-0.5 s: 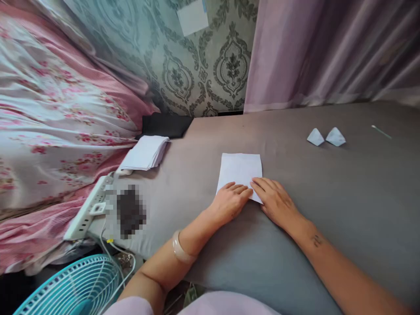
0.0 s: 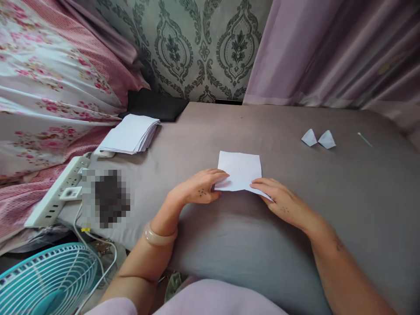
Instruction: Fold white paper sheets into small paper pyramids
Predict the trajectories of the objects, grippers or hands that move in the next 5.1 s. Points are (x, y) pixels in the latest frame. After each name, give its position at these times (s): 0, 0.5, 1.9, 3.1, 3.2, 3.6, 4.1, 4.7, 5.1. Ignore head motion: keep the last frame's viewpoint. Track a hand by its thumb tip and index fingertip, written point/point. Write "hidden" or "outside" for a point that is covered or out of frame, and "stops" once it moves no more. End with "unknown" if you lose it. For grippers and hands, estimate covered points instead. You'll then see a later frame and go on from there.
white paper sheet: (240, 171) (241, 170) (239, 171) (244, 178) (245, 177) (246, 179) (247, 171) stops
left hand: (216, 192)/(230, 178) (222, 179)/(216, 185) (221, 171)/(216, 159) (229, 171)/(226, 164) (226, 172)/(228, 163) (226, 182)/(233, 179) (230, 178)/(232, 178) (233, 171)/(229, 177) (232, 172)/(229, 177)
right hand: (263, 194)/(248, 188) (259, 180)/(258, 187) (258, 188)/(253, 177) (258, 176)/(260, 168) (258, 177)/(257, 172) (261, 179)/(253, 181) (263, 190)/(257, 184) (258, 175)/(261, 183) (257, 175)/(262, 183)

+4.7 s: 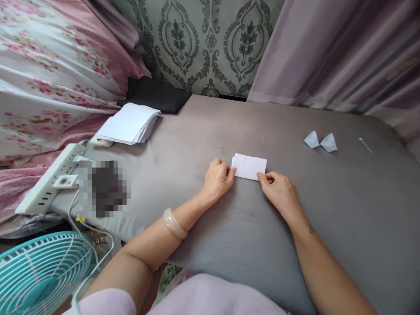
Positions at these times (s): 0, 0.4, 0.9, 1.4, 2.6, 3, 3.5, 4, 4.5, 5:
white paper sheet: (249, 167) (247, 168) (248, 168) (246, 167) (244, 165) (240, 168) stops
left hand: (234, 169)/(230, 174) (233, 170)/(230, 174) (238, 174)/(247, 173) (233, 172)/(234, 159) (236, 173)/(239, 174) (233, 180)/(235, 181) (230, 179)/(231, 181) stops
right hand: (259, 174)/(261, 182) (258, 174)/(262, 182) (257, 174)/(264, 178) (236, 188)/(240, 168) (266, 175)/(263, 164) (255, 187)/(246, 185) (253, 179)/(251, 183) (250, 177)/(255, 184) stops

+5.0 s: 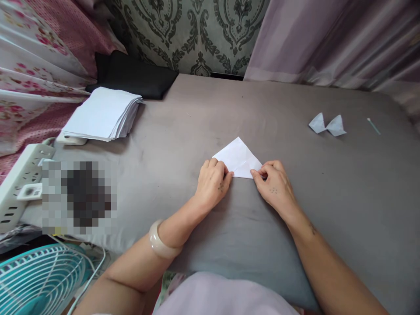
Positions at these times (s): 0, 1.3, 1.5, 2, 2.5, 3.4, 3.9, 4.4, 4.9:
white paper sheet: (238, 159) (244, 161) (242, 160) (239, 168) (241, 168) (248, 167) (250, 165) stops
left hand: (231, 172)/(227, 175) (229, 174)/(237, 158) (226, 163)/(219, 154) (225, 177)/(221, 149) (220, 187)/(232, 176) (243, 182)/(240, 182) (245, 175)/(236, 177) stops
right hand: (252, 171)/(259, 177) (238, 186)/(243, 174) (239, 185)/(243, 173) (249, 170)/(245, 164) (261, 185)/(243, 177) (267, 193)/(248, 191) stops

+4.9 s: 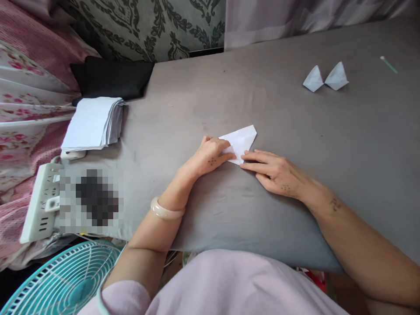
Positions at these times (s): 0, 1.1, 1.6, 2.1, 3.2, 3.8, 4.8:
white paper sheet: (239, 143) (239, 142) (238, 144) (237, 143) (232, 146) (231, 148) (237, 142)
left hand: (236, 155)/(226, 157) (235, 154)/(226, 153) (227, 147)/(223, 151) (228, 146)/(223, 150) (208, 136)/(206, 132) (236, 172)/(223, 151) (236, 158)/(241, 153)
right hand: (259, 169)/(240, 169) (256, 167)/(236, 167) (258, 166)/(238, 167) (258, 164)/(237, 167) (257, 163)/(238, 167) (255, 164)/(237, 166) (259, 144)/(257, 146)

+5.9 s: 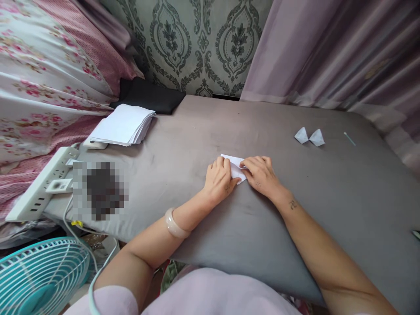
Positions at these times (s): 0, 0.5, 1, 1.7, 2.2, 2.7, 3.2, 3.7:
left hand: (240, 178)/(230, 165) (227, 164)/(229, 163) (228, 165)/(229, 165) (217, 166)/(227, 167) (234, 163)/(233, 165) (225, 162)/(222, 155) (226, 163)/(226, 156) (234, 165)/(229, 163)
right hand: (244, 169)/(240, 169) (247, 169)/(243, 166) (255, 170)/(247, 169) (265, 177)/(252, 173) (241, 177)/(241, 166) (254, 170)/(255, 177) (255, 170)/(254, 157) (257, 170)/(259, 154)

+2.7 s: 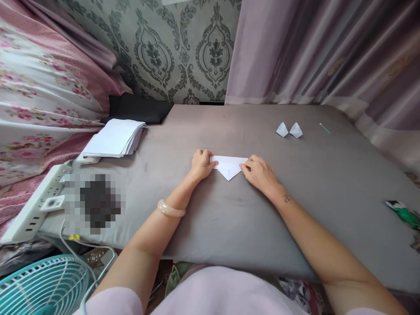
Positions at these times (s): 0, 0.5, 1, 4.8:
right hand: (242, 165)/(244, 172) (243, 165)/(242, 154) (244, 165)/(245, 150) unknown

